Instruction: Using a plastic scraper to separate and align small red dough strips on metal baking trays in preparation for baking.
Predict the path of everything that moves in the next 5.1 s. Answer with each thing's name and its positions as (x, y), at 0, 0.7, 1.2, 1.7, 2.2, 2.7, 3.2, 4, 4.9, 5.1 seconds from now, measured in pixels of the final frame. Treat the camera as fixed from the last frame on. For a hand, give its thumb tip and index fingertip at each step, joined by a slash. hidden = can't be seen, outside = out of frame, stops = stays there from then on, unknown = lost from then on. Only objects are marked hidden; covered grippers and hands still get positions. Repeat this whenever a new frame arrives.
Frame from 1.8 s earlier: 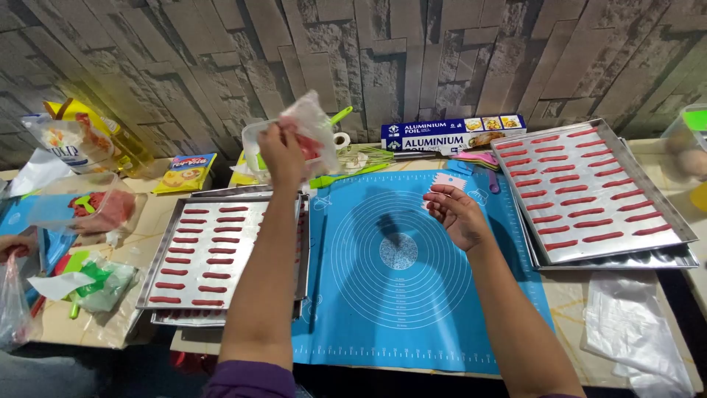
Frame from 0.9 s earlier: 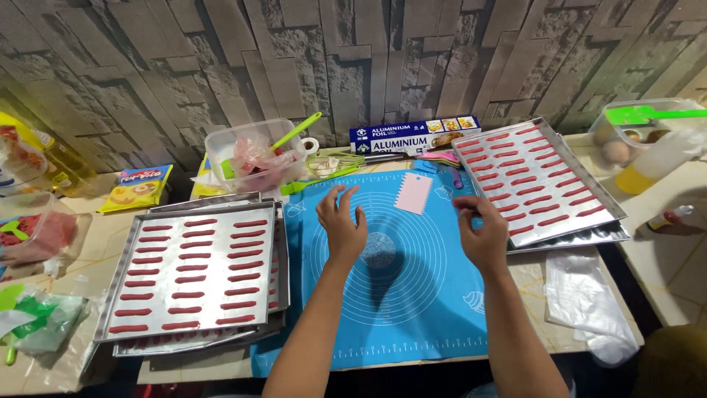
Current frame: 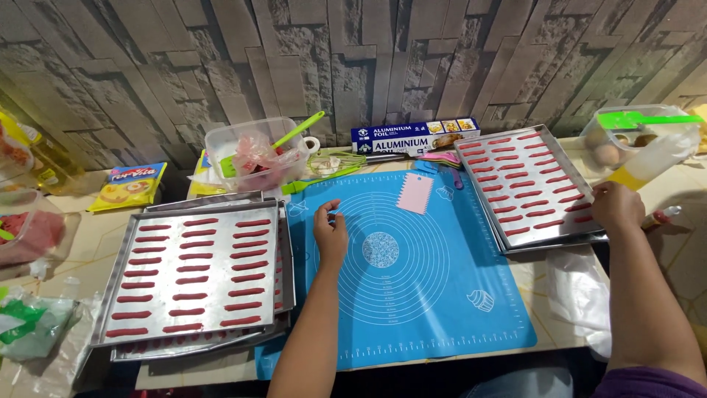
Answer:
metal baking tray with red dough strips: (528, 185) (491, 160) (386, 231) (384, 236) (384, 235) (373, 215) (381, 212) stops
small blue spatula with clear handle: (434, 168) (434, 168) (434, 168) (434, 168) (430, 162) (427, 152) (386, 170) (382, 170) (355, 188) (358, 183)
left hand: (337, 213)/(339, 201) (333, 206)/(342, 198) (326, 201)/(324, 195) (324, 199)/(324, 197) (323, 197)/(324, 195) (308, 199)/(307, 194) (320, 194)/(322, 184) (321, 199)/(320, 184) stops
right hand: (601, 192)/(592, 192) (570, 182)/(562, 173) (451, 238)/(443, 230) (447, 174)/(447, 172) (438, 166)/(440, 161) (430, 188)/(422, 167) (403, 204)/(397, 182) (393, 197)/(391, 183) (371, 214)/(368, 202) (374, 212)/(371, 199)

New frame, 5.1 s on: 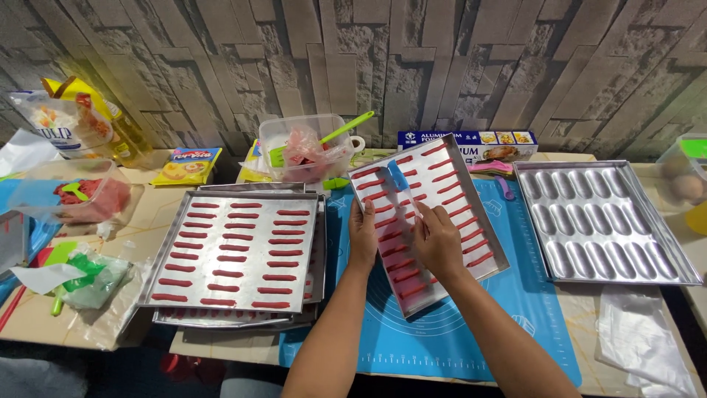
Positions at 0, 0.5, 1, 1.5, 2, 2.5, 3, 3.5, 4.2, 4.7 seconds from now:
metal baking tray with red dough strips: (426, 221) (429, 222) (429, 222) (429, 222) (430, 221) (429, 222) (423, 222) (417, 221) stops
small blue spatula with clear handle: (403, 186) (398, 189) (404, 183) (406, 185) (404, 186) (407, 188) (400, 204) (395, 213) (396, 214) (393, 222)
right hand: (415, 217)/(414, 204) (406, 219)/(406, 205) (412, 214)/(411, 200) (419, 217)/(417, 204) (415, 216)/(413, 202) (419, 219)/(417, 207) (410, 233)/(408, 221) (408, 238)/(405, 226) (409, 240)/(407, 229) (407, 250)/(404, 238)

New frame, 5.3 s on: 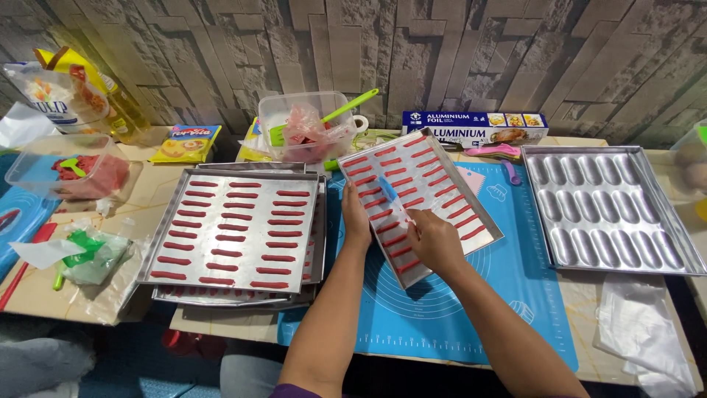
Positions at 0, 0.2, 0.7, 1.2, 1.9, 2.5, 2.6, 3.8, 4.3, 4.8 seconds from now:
small blue spatula with clear handle: (394, 201) (400, 196) (400, 210) (402, 218) (432, 199) (429, 200) (438, 197) (404, 216) stops
left hand: (350, 180)/(356, 174) (351, 184)/(358, 176) (349, 182)/(356, 177) (349, 181)/(357, 177) (349, 182)/(352, 182) (360, 189)/(349, 181) (365, 188)/(352, 176) (358, 184)/(349, 176) stops
right hand: (411, 224)/(407, 213) (414, 222)/(412, 210) (416, 237)/(412, 224) (416, 242)/(414, 230) (443, 225)/(441, 213) (443, 221)/(440, 213) (447, 221)/(447, 213) (416, 246)/(416, 236) (413, 253)/(413, 244) (410, 248)/(410, 238)

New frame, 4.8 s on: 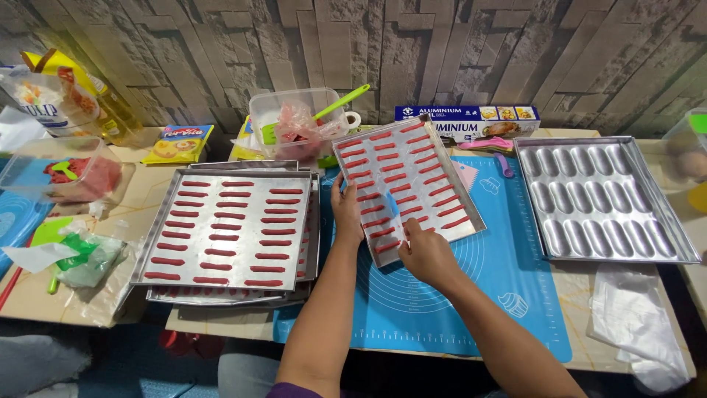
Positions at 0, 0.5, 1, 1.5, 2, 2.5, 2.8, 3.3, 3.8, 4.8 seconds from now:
small blue spatula with clear handle: (397, 217) (402, 212) (400, 223) (433, 207) (428, 210) (431, 222) (430, 222) (439, 206) (437, 197) (417, 213)
right hand: (404, 244)/(404, 234) (413, 238)/(412, 231) (410, 249)/(408, 240) (441, 236)/(443, 227) (438, 237)/(435, 227) (442, 248)/(439, 241) (439, 250)/(436, 243) (456, 233)/(453, 223) (437, 201)/(433, 198) (424, 204)/(423, 210)

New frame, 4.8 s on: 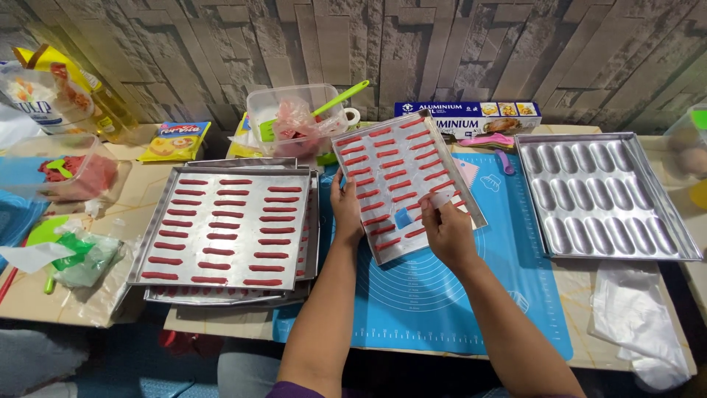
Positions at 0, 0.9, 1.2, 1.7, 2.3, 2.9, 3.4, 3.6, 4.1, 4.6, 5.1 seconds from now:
small blue spatula with clear handle: (416, 211) (427, 208) (441, 201) (436, 203) (446, 207) (420, 223) (440, 206) (466, 191) (451, 198) (460, 192) (461, 189)
right hand: (423, 202)/(422, 208) (420, 203)/(418, 205) (432, 194)/(440, 212) (428, 198)/(434, 217) (438, 199)/(447, 227) (418, 214)/(423, 235) (434, 199)/(437, 218) (465, 184)/(456, 194) (440, 194)/(451, 216) (454, 188)/(459, 209) (455, 185)/(452, 196)

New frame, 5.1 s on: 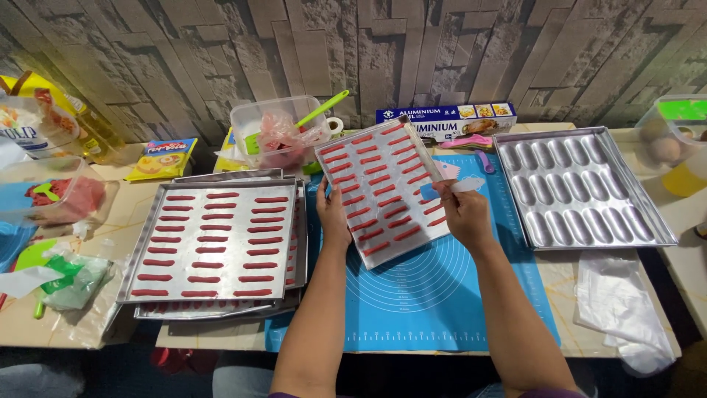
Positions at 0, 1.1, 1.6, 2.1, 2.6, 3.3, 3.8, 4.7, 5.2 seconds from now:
small blue spatula with clear handle: (443, 189) (448, 199) (444, 206) (461, 184) (446, 188) (438, 193) (431, 190) (443, 180) (440, 184)
right hand: (437, 185)/(436, 196) (451, 191)/(445, 203) (438, 198)/(438, 213) (470, 178)/(458, 184) (445, 187)/(441, 188) (432, 192)/(432, 195) (430, 192)/(427, 193) (444, 188)/(435, 179) (437, 191)/(428, 183)

